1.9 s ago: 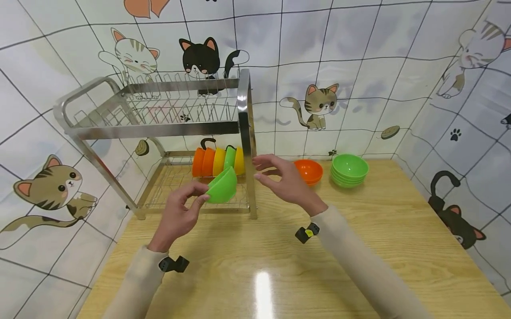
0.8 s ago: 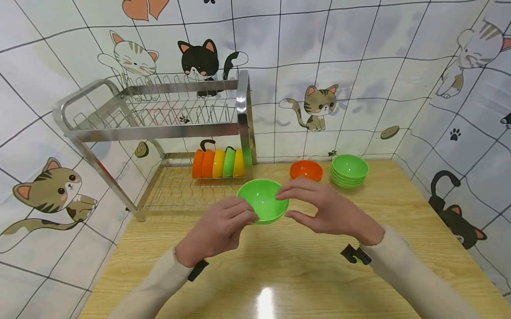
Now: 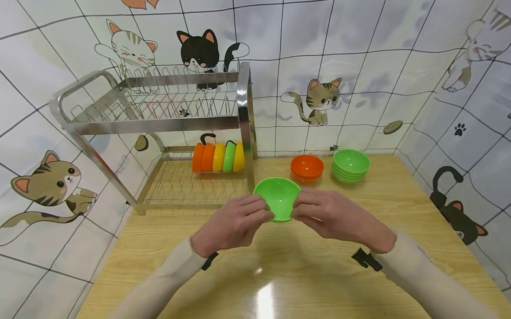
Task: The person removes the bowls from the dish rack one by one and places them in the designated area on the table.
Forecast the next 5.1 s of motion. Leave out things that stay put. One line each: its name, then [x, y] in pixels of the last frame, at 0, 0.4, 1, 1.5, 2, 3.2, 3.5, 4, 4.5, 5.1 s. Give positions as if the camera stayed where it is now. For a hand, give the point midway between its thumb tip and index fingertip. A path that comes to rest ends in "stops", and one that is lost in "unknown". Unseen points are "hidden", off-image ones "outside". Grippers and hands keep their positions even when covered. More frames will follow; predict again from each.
green plastic bowl: [277, 198] [286, 187] [314, 163] [336, 149] [349, 149] [348, 158] stops
left hand: [271, 218] [272, 200] [248, 163] [250, 153] [249, 152] [250, 155] stops
right hand: [297, 220] [306, 211] [325, 181] [346, 165] [356, 163] [357, 172] [357, 172] [353, 171] [345, 166] [326, 164]

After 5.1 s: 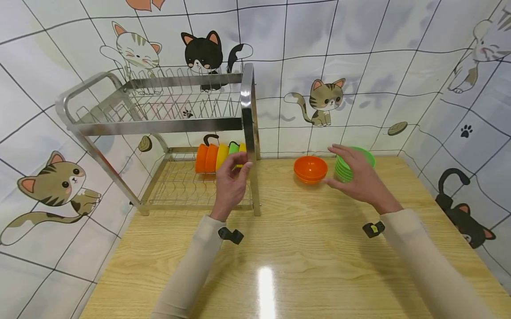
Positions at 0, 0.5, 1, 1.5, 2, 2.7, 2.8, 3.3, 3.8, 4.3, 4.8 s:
left hand: [253, 159] [253, 160] [251, 157] [225, 150] [205, 144] [198, 143] [198, 145] [203, 153] [202, 156] [200, 154] [197, 152]
right hand: [330, 166] [308, 167] [286, 165] [267, 161] [256, 156] stops

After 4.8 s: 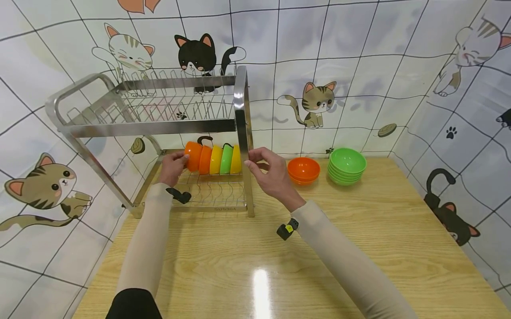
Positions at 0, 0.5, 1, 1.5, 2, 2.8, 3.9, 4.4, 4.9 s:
orange plastic bowl: [192, 157] [189, 154] [187, 151] [191, 154] [197, 163] [203, 184] [253, 216] [263, 221] [266, 218]
left hand: [191, 154] [186, 153] [183, 152] [187, 158] [193, 173] [202, 202] [246, 235] [253, 236] [262, 237]
right hand: [249, 160] [249, 160] [249, 160] [250, 161] [250, 163] [261, 181] [275, 228] [281, 242] [283, 238]

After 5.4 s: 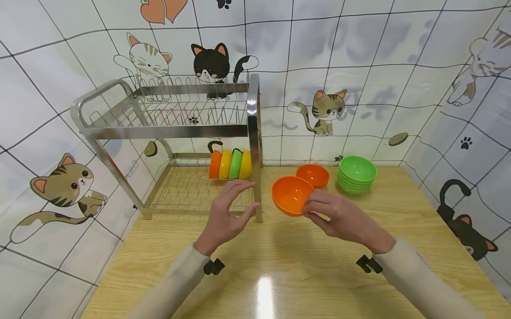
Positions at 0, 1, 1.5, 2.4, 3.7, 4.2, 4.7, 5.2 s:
orange plastic bowl: [293, 195] [314, 162] [313, 170] stops
left hand: [260, 195] [258, 168] [259, 168] [259, 171] [258, 173] [258, 173] [252, 169] [225, 156]
right hand: [308, 218] [320, 177] [318, 182] [318, 185] [312, 176] [298, 174] [279, 171] [262, 162]

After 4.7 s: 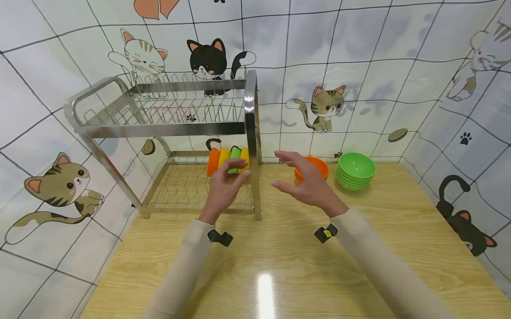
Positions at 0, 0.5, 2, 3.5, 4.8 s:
orange plastic bowl: [213, 161] [213, 161] [214, 162] [211, 157] [209, 151]
left hand: [250, 168] [223, 154] [214, 158] [210, 157] [205, 153]
right hand: [277, 169] [260, 160] stops

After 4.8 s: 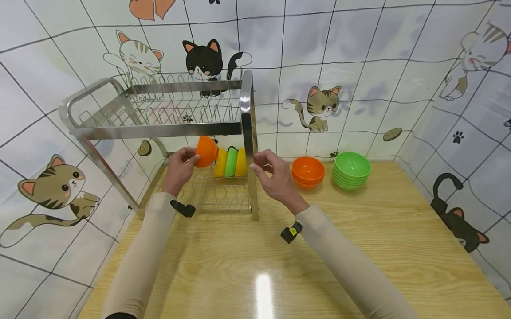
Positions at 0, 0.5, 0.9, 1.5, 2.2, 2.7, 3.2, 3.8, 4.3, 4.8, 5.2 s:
orange plastic bowl: [206, 152] [210, 158] [214, 168] [221, 185] [244, 204] [265, 211] [271, 211] [275, 207] [282, 193] [296, 169] [304, 159]
left hand: [202, 154] [206, 164] [209, 174] [216, 198] [237, 220] [257, 230] [261, 229] [268, 225] [255, 189] [247, 170] [253, 165]
right hand: [254, 164] [255, 164] [255, 164] [264, 172] [279, 198] [287, 214] [291, 231] [295, 226] [301, 212] [308, 186] [314, 173]

